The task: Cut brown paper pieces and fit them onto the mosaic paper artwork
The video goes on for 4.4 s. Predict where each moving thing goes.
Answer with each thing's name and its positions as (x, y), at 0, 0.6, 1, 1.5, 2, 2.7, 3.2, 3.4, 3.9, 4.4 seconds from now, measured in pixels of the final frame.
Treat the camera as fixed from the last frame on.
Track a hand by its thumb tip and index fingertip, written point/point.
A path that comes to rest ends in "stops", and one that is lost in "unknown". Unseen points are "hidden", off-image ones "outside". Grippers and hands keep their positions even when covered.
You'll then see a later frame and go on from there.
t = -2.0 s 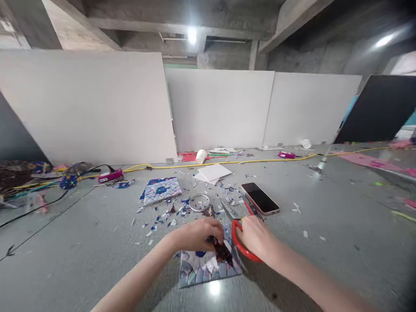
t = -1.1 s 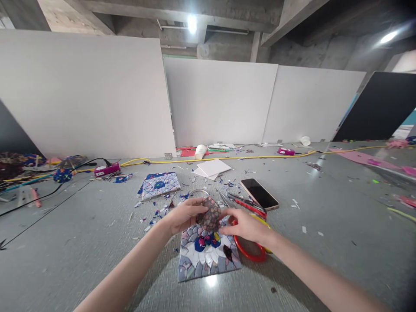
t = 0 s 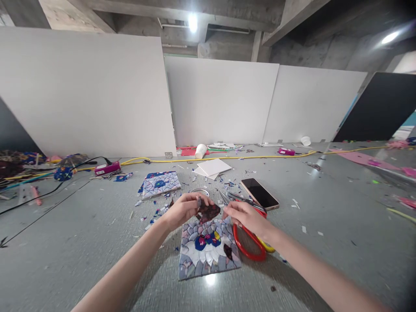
brown patterned paper: (209, 211) (215, 218) (217, 218) (220, 229) (219, 226) (223, 228) (222, 225) (220, 225) (221, 218) (222, 224)
left hand: (204, 206)/(209, 206) (206, 212)/(210, 210) (210, 204)/(217, 211) (214, 220)/(218, 220) (208, 212)/(218, 216) (218, 231)/(222, 238) (216, 223)/(218, 229) (215, 221)/(218, 226) (212, 224)/(220, 226) (216, 229)/(219, 234)
right hand: (223, 211)/(223, 220) (223, 224)/(224, 224) (221, 234)/(221, 221) (228, 238)/(231, 238) (231, 233)/(232, 240) (232, 235)/(230, 230) (232, 229)/(226, 230) (230, 229)/(225, 231) (227, 220)/(224, 218) (229, 230)/(219, 223)

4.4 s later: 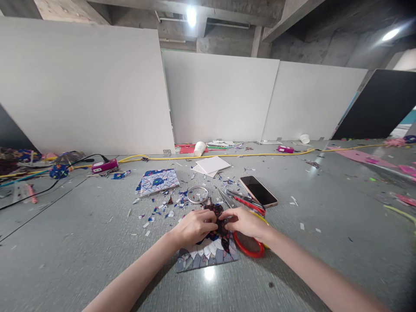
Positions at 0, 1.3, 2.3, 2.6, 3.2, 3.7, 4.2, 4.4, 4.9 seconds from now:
red and yellow handled scissors: (243, 228) (243, 228) (243, 228) (243, 228) (243, 228) (243, 228) (240, 224) (238, 220) (249, 194)
brown patterned paper: (220, 222) (220, 224) (221, 224) (220, 215) (218, 209) (219, 208) (204, 181) (204, 173) (194, 170)
left hand: (214, 227)/(217, 231) (209, 233)/(223, 238) (210, 230)/(221, 230) (214, 217)/(220, 219) (217, 212)/(212, 210) (216, 212)/(218, 200) (202, 183)/(204, 174) (200, 174)/(203, 165) (190, 172)/(195, 163)
right hand: (227, 228)/(218, 220) (230, 232)/(217, 225) (231, 227)/(218, 223) (229, 218)/(216, 210) (228, 214)/(216, 203) (229, 209)/(220, 198) (246, 230)/(243, 219) (245, 226)/(241, 216) (238, 191)/(245, 194)

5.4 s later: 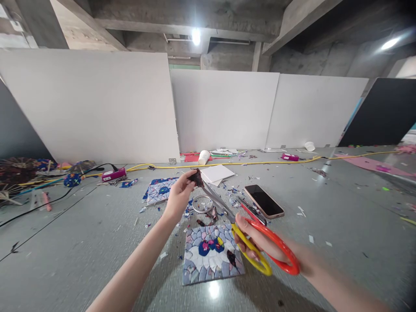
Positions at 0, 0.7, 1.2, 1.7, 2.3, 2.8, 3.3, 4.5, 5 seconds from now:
red and yellow handled scissors: (242, 229) (238, 234) (237, 232) (238, 231) (238, 231) (263, 216) (264, 221) (262, 225) (262, 225)
brown patterned paper: (196, 179) (197, 178) (202, 182) (205, 183) (204, 183) (201, 188) (204, 197) (209, 205) (209, 207)
left hand: (196, 182)/(197, 171) (195, 183)/(194, 172) (201, 186)/(200, 175) (203, 187)/(201, 176) (203, 188)/(201, 176) (198, 186)/(200, 179) (201, 207)/(208, 191) (208, 215)/(217, 199) (207, 216)/(217, 200)
right hand: (240, 216)/(239, 243) (230, 227)/(236, 248) (232, 225)/(236, 247) (230, 226)/(242, 250) (229, 227)/(244, 253) (258, 217)/(267, 230) (264, 221)/(274, 235) (260, 231)/(277, 238) (258, 233)/(279, 236)

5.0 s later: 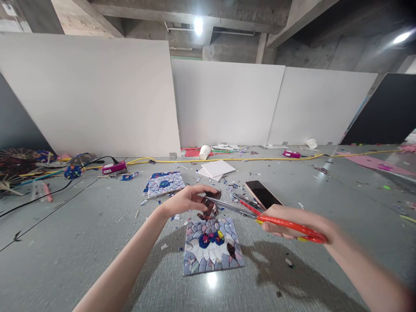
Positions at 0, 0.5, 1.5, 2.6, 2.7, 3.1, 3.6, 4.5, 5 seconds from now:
red and yellow handled scissors: (263, 219) (271, 203) (247, 216) (252, 212) stops
brown patterned paper: (210, 200) (202, 191) (210, 200) (225, 227) (228, 219) (230, 218) (230, 220) (232, 238) (233, 238)
left hand: (208, 210)/(218, 194) (202, 200)/(208, 184) (211, 200)/(210, 200) (226, 233)/(223, 228) (227, 238)/(229, 234) (254, 302)/(262, 271) (236, 271)/(228, 233) (236, 272)/(231, 234) (237, 273)/(238, 244)
right hand: (258, 227)/(279, 231) (278, 196)/(277, 217) (243, 215)/(249, 220) (226, 224)/(227, 225) (229, 218)/(228, 220) (232, 216)/(232, 219) (231, 218)/(229, 219) (232, 232)/(232, 236) (233, 229)/(232, 230)

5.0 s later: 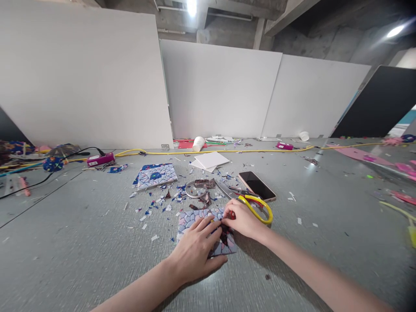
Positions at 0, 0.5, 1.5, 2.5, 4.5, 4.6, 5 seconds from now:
red and yellow handled scissors: (244, 203) (244, 203) (244, 203) (237, 206) hidden (231, 222) (230, 218)
brown patterned paper: (224, 228) (224, 227) (223, 227) (215, 190) (194, 175) stops
left hand: (227, 261)/(229, 233) (226, 258)/(230, 233) (226, 258)/(231, 235) (221, 192)/(214, 184) (196, 178)/(194, 171) stops
right hand: (224, 219)/(224, 220) (232, 234)/(229, 229) (232, 230)/(233, 234) (249, 217)/(245, 208) unknown

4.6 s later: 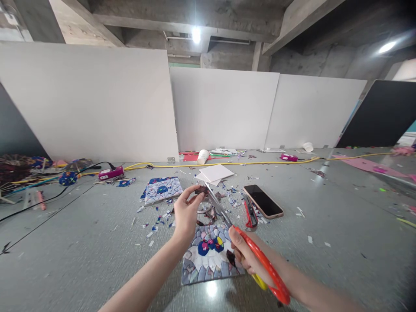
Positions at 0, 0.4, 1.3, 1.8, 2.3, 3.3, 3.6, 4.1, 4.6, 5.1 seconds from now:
red and yellow handled scissors: (239, 240) (238, 235) (240, 231) (240, 228) (244, 219) (236, 212) (235, 210) (234, 217) stops
right hand: (231, 228)/(238, 252) (230, 225)/(240, 247) (229, 224)/(244, 249) (229, 224)/(252, 248) (233, 217)/(242, 234) unknown

